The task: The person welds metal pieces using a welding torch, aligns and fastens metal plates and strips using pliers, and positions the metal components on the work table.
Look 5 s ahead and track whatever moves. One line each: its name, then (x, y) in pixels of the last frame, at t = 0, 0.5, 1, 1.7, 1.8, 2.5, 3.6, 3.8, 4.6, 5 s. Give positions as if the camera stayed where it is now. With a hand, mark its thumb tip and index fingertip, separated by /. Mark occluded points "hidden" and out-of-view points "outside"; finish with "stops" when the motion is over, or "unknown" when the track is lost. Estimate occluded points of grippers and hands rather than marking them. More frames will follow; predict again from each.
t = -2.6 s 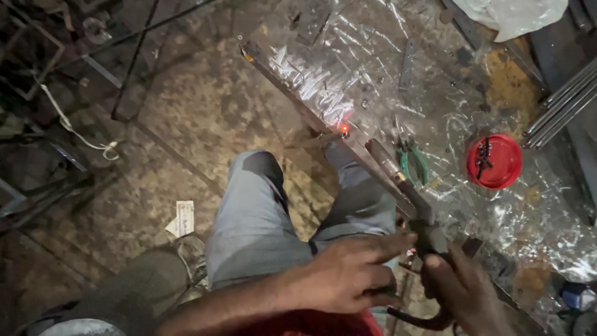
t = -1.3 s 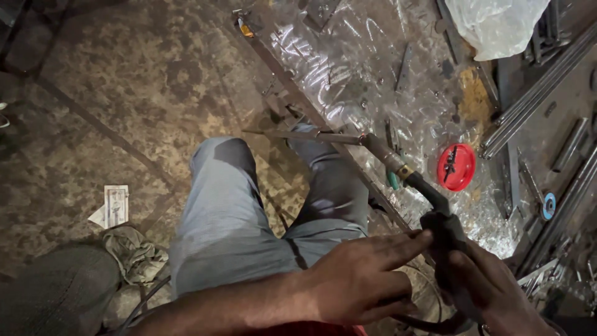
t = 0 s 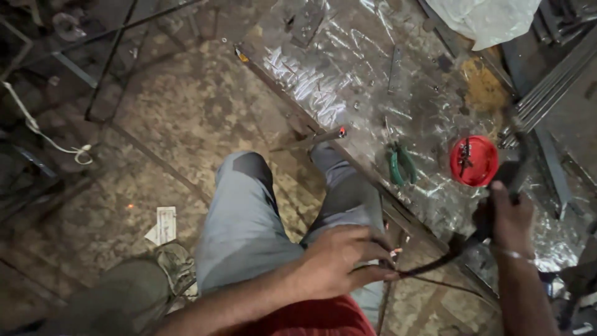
black welding torch: (509, 173) (512, 181) (515, 208) stops
long shiny steel rod: (312, 141) (312, 141) (312, 141) (312, 141) (312, 141) (323, 126) (279, 134) (266, 111) (230, 179) (239, 172)
left hand: (390, 280)/(389, 261) (386, 211)/(375, 221) (394, 176)/(400, 192) (271, 164)/(280, 170) (263, 158)/(272, 164) (308, 112)/(313, 117) (273, 122)/(280, 130) (265, 114)/(269, 121) outside/(69, 134) (123, 105)/(151, 114)
right hand: (498, 183)/(494, 192) (485, 194)/(509, 191) (414, 226)/(423, 216) (356, 174)/(375, 164) (373, 160)/(397, 148) (367, 137)/(384, 130) (360, 148)/(375, 132) (393, 150)/(425, 136) (277, 170)/(291, 155) (267, 202)/(265, 187)

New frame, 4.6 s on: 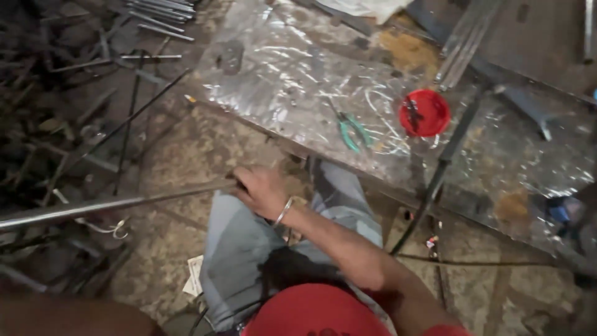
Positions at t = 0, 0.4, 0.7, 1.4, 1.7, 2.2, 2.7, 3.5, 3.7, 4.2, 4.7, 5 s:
long shiny steel rod: (121, 202) (183, 202) (243, 191) (339, 97) (503, 85) (529, 14) outside (520, 0) stops
left hand: outside (89, 192)/(115, 189) (160, 164)/(175, 162) (292, 99)/(293, 86) (348, 120)/(342, 116) (346, 117)/(340, 113) (349, 117)/(342, 114) (344, 118)/(336, 114) (344, 118)/(337, 116) (346, 116)/(337, 116) stops
right hand: (228, 189)/(233, 172) (214, 217)/(207, 205) (245, 211)/(241, 196) (374, 220)/(372, 218) (451, 158)/(450, 167) (493, 56)/(488, 63) (479, 58)/(489, 55) (464, 325)/(431, 285) (466, 311)/(456, 283) (458, 335)/(430, 260) (534, 160)/(566, 146) (553, 185)/(567, 188)

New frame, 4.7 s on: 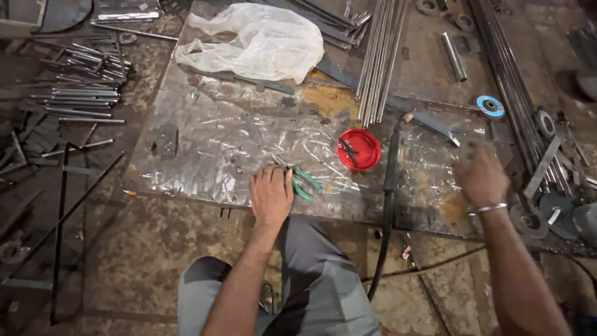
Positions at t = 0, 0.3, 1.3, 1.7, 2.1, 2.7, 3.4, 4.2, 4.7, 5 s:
left hand: (291, 171)/(283, 172) (290, 171)/(283, 171) (288, 170)/(281, 169) (285, 174)/(276, 172) (281, 177)/(274, 178) (281, 181)/(273, 182) (282, 183)/(273, 185) (284, 183)/(276, 184) (283, 183)/(275, 183) (282, 179)/(276, 175)
right hand: (454, 165)/(472, 148) (478, 177)/(489, 176) (515, 169)/(538, 170) (502, 147)/(519, 149) unknown

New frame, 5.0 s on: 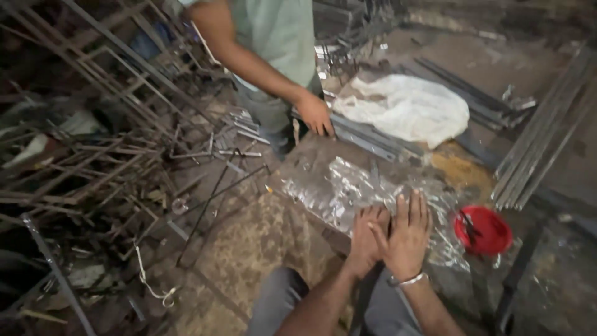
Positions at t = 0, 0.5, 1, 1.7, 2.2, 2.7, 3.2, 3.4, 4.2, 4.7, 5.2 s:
flat metal strip with holes: hidden hidden hidden (356, 130) (406, 173) (362, 247) (337, 273) (335, 278) (343, 278) (344, 279) (340, 282)
flat metal strip with holes: hidden hidden hidden (357, 132) (409, 177) (364, 254) (376, 267) (368, 270) stops
left hand: (394, 224)/(389, 218) (389, 220)/(386, 206) (387, 220)/(385, 206) (392, 214)/(385, 210) (388, 214)/(386, 211) (365, 250)/(375, 254) (341, 282)/(348, 278) (349, 299)/(353, 293) (350, 313)/(356, 314) (347, 311)/(356, 319) (347, 316)/(351, 327)
right hand: (372, 223)/(404, 195) (383, 219)/(401, 202) (382, 216)/(399, 201) (386, 150)/(393, 143) (430, 208)/(428, 205) (377, 316)/(368, 320) (368, 328)/(363, 330) outside/(362, 335) outside stops

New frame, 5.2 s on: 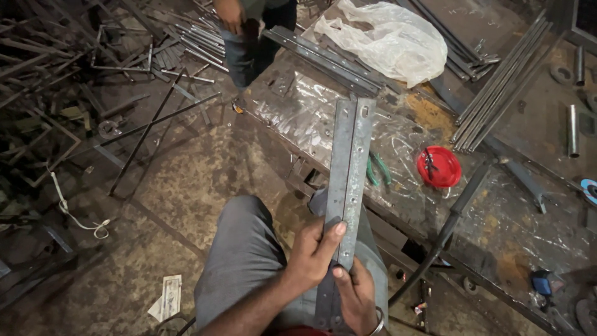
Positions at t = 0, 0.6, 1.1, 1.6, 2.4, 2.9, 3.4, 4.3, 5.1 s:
flat metal strip with holes: (336, 196) (339, 198) (336, 193) (328, 189) (313, 174) (330, 188) (329, 191) (328, 187) (331, 175)
flat metal strip with holes: (354, 196) (357, 197) (354, 195) (346, 189) (349, 175) (349, 187) (347, 186) (345, 188) (350, 176)
left hand: (342, 226)/(342, 237) (344, 229)/(341, 241) (342, 226)/(338, 233) (336, 198)/(336, 205) (301, 185)/(326, 187) (328, 204)/(334, 214) (335, 207)/(328, 218) (324, 201)/(331, 213) (321, 190)/(334, 197)
right hand: (338, 268)/(333, 259) (340, 270)/(334, 261) (338, 273)/(335, 260) (341, 247)/(330, 235) (359, 242)/(345, 233) (341, 246)/(339, 244) (336, 252)/(335, 247) (339, 256)/(334, 250) (346, 248)/(340, 242)

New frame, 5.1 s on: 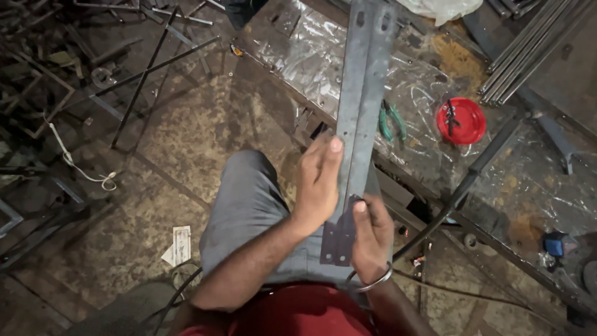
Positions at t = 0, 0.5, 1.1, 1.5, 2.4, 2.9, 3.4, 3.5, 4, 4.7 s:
flat metal strip with holes: (347, 126) (380, 111) (348, 130) (338, 126) (448, 141) (517, 39) (354, 74) (340, 75) (348, 78) (364, 94)
flat metal strip with holes: (367, 128) (406, 115) (371, 138) (357, 139) outside hidden hidden hidden outside (447, 188)
left hand: (335, 143)/(348, 151) (358, 146)/(356, 169) (339, 143)/(348, 161) (332, 140)/(339, 156) (454, 178)/(458, 171) (502, 55)/(510, 43) (348, 85)/(340, 79) (343, 88)/(335, 86) (350, 101)/(344, 106) (372, 115)/(369, 121)
right hand: (359, 205)/(353, 198) (376, 207)/(368, 199) (365, 206)/(361, 205) (356, 205)/(357, 202) outside outside outside outside (545, 331)/(524, 321) (420, 230)/(424, 225)

